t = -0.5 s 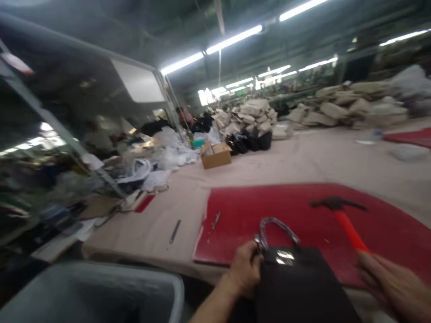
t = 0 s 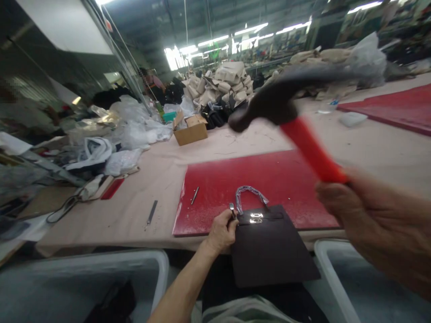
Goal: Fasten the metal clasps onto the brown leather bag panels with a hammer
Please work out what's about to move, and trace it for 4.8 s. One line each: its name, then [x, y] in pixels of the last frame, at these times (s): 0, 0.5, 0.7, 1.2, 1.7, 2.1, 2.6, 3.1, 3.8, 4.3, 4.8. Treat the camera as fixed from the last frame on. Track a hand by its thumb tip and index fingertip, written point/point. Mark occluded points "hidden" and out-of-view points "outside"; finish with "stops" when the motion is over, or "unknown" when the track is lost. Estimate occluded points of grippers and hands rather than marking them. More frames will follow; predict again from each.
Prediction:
claw hammer with orange and black handle: [337, 178] [306, 223] [315, 216] stops
brown leather bag panel with wrapped handle: [269, 247] [271, 250] [271, 249] [271, 249] [272, 245] [273, 246] [272, 244] [271, 242] [275, 240] stops
steel punch tool: [233, 211] [232, 215] [232, 215] [227, 216] [234, 207] [253, 209] [252, 213] [263, 211] [268, 219] [263, 217] [267, 214]
left hand: [235, 221]/[239, 216] [235, 222]/[239, 216] [236, 222]/[238, 217] [235, 222]/[237, 219] [246, 212]/[246, 210] [263, 214]/[265, 211] [262, 218]/[264, 215] [274, 217]/[275, 213] [277, 221]/[280, 216] [275, 221]/[277, 215] [277, 218]/[280, 214]
right hand: [313, 195]/[320, 209] [310, 224]/[313, 237] [314, 217]/[313, 220] [271, 227]/[270, 208] [270, 228]/[271, 207] [276, 233]/[276, 207] [282, 235]/[281, 210] stops

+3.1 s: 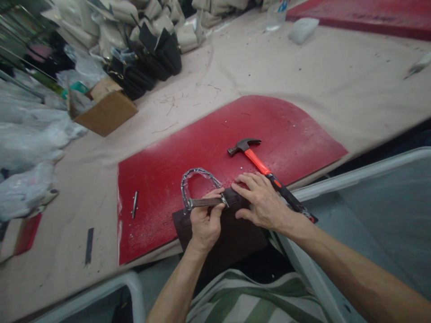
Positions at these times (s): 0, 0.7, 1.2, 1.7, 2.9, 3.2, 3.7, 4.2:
steel punch tool: [206, 202] [213, 210] [207, 209] [212, 203] [219, 200] [220, 199] [223, 189] [225, 185]
left hand: [220, 203]/[221, 197] [226, 206]/[227, 199] [223, 207]/[223, 200] [225, 202]/[227, 195] [229, 203]/[232, 197] [228, 203]/[231, 196] [226, 196]/[229, 188] [227, 194]/[230, 190]
right hand: [237, 213]/[232, 186] [237, 211]/[232, 188] [237, 210]/[232, 189] [237, 210]/[232, 189] [240, 211]/[235, 192] [253, 228]/[250, 220] [242, 215]/[239, 219] [273, 186]/[274, 182]

